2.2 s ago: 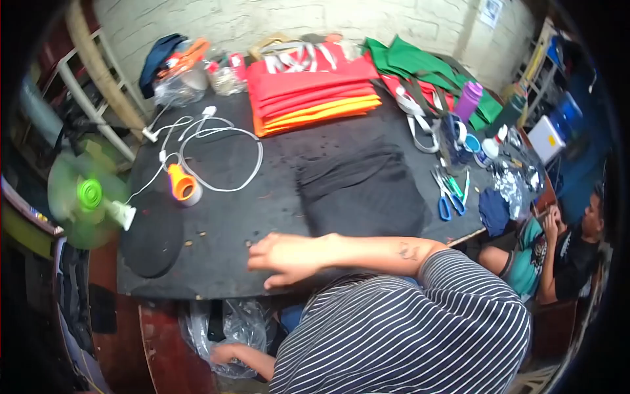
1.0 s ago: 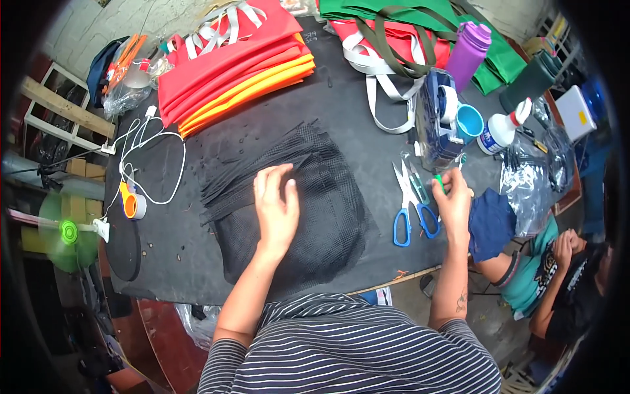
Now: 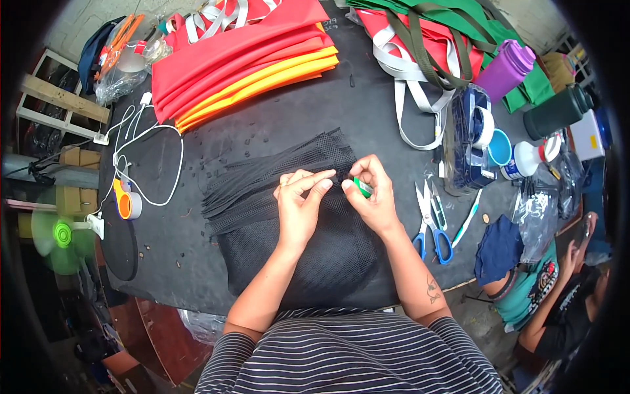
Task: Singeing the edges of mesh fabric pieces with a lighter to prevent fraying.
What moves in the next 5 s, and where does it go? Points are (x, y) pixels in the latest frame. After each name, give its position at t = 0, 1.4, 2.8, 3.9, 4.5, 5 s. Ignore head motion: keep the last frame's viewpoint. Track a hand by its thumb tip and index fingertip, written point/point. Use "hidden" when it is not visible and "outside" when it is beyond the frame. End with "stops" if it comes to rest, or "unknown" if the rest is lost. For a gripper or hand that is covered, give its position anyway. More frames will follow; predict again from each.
green lighter: (360, 186) (385, 190) (307, 171) (292, 157) (320, 146) (303, 170)
stack of black mesh pieces: (292, 222) (297, 223) (243, 197) (244, 191) stops
left hand: (331, 183)/(330, 173) (237, 225)/(215, 209) (180, 181)/(155, 161) (271, 153)/(271, 139) (269, 149)/(276, 142) (274, 160)/(274, 148)
right hand: (343, 184)/(357, 176) (360, 196)/(377, 177) (281, 180)/(312, 161) (278, 159)/(291, 147) (317, 147)/(320, 148) (292, 174)/(290, 159)

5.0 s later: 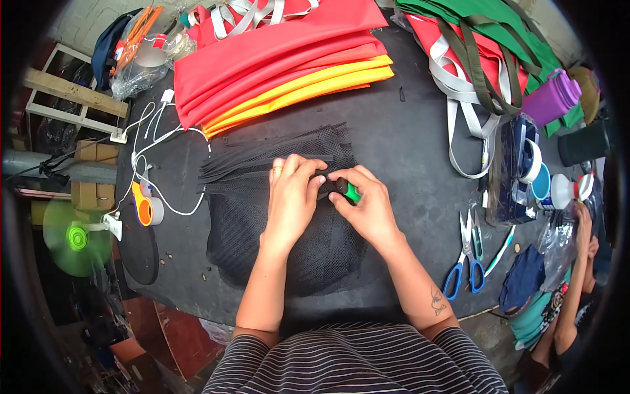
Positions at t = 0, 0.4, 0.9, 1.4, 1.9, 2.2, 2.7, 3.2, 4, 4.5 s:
green lighter: (349, 192) (351, 177) (351, 185) (358, 184) (365, 182) (356, 179) (351, 175) (352, 175) (346, 164) (339, 162)
left hand: (318, 179)/(320, 167) (320, 174)/(314, 169) (322, 176)/(321, 167) (310, 158)/(315, 153) (314, 164)/(311, 160) (310, 164)/(308, 162) (310, 165)/(307, 163) (304, 155)/(301, 150) (303, 153)/(298, 150) (303, 150)/(298, 151)
right hand: (338, 196)/(336, 179) (338, 182)/(348, 169) (334, 182)/(351, 173) (353, 174)/(365, 167) (345, 175)/(362, 165) (339, 174)/(357, 160) (321, 178)/(338, 166) (325, 171)/(341, 166) (328, 163)/(344, 153) (325, 161)/(338, 151)

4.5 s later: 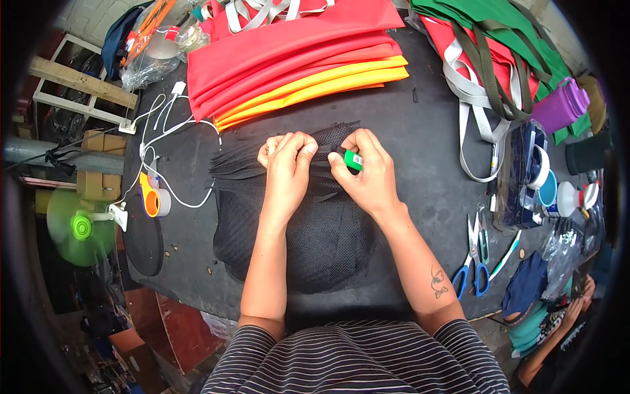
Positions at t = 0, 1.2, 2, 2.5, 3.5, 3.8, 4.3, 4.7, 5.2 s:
green lighter: (351, 160) (350, 162) (396, 147) (359, 153) (359, 149) (367, 146) (380, 141) (376, 151) (360, 150)
right hand: (338, 158)/(351, 148) (337, 161)/(351, 152) (363, 136)/(374, 145) (340, 151)/(343, 138) (337, 147)/(355, 134) (342, 150)/(349, 134) (355, 139)/(367, 139) (351, 148)/(363, 149) (334, 149)/(347, 144)

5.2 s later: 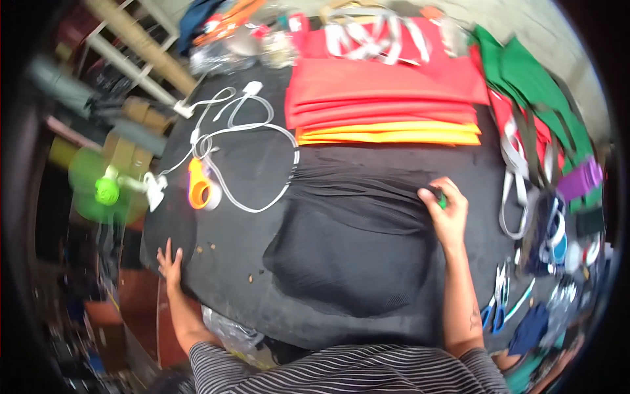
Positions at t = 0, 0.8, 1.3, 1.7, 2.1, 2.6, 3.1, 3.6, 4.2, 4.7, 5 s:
green lighter: (440, 198) (439, 188) (440, 197) (439, 197) (448, 201) (439, 205) (437, 202) (433, 202) (430, 204) (424, 205) (441, 202)
left hand: (180, 251)/(167, 239) (418, 182)/(417, 178) (421, 186)/(423, 174) (421, 184)/(423, 172) (419, 183)/(417, 184) (406, 176)/(409, 167) (395, 189)/(398, 181) (392, 188)/(393, 189) (401, 191)/(404, 186) (405, 191)/(408, 185) (406, 192)/(401, 191)
right hand: (420, 193)/(430, 191) (433, 189)/(438, 188) (429, 191)/(440, 188) (428, 191)/(439, 189) (434, 191)/(443, 188) (427, 203)/(433, 194) (425, 198)/(430, 188) (420, 196)/(429, 195) (419, 200)/(432, 196) (414, 203)/(427, 198) (428, 196)/(438, 190)

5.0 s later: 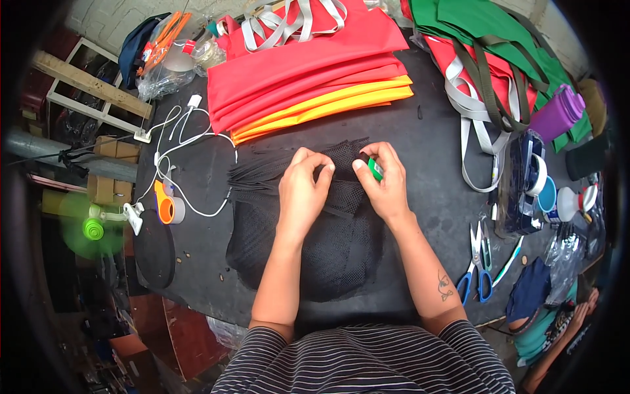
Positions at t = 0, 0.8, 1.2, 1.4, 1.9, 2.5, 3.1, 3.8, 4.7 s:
green lighter: (373, 167) (365, 172) (363, 172) (363, 167) (356, 201) (371, 173) (359, 172) (371, 170) (349, 184)
left hand: (330, 166)/(325, 167) (325, 165)/(320, 161) (324, 164)/(321, 161) (323, 164)/(321, 162) (327, 160)/(326, 145) (332, 176)/(324, 166) (330, 175)/(323, 166) (328, 170)/(320, 158) (315, 159)/(322, 150)
right hand: (354, 165)/(367, 155) (350, 172)/(357, 158) (347, 171)/(363, 157) (341, 169)/(356, 160) (328, 199)/(348, 190) (357, 169)/(368, 161) (344, 176)/(356, 165) (350, 168)/(369, 156) (338, 180)/(342, 173)

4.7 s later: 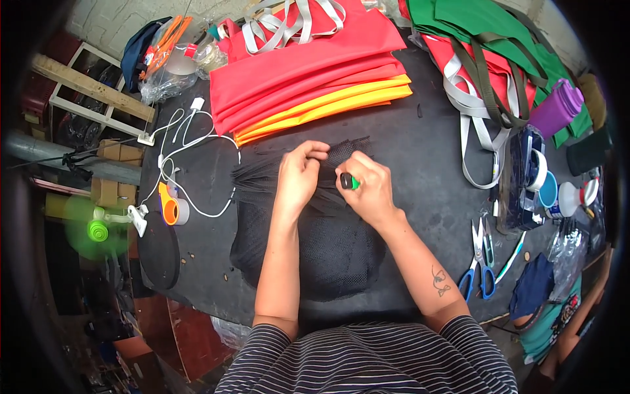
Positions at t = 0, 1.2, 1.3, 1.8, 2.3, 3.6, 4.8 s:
green lighter: (351, 182) (361, 159) (360, 155) (375, 180) (378, 165) (369, 159) (380, 164)
left hand: (317, 158)/(324, 150) (332, 158)/(326, 149) (332, 158)/(324, 150) (322, 145)/(331, 137) (324, 162)/(321, 154) (322, 157)/(321, 156) (338, 156)/(343, 151)
right hand: (341, 178)/(344, 171) (346, 160)/(361, 143) (343, 158)/(356, 148) (353, 180)/(360, 166) (362, 163)/(372, 152) (348, 154)/(365, 146) (362, 157)/(377, 147)

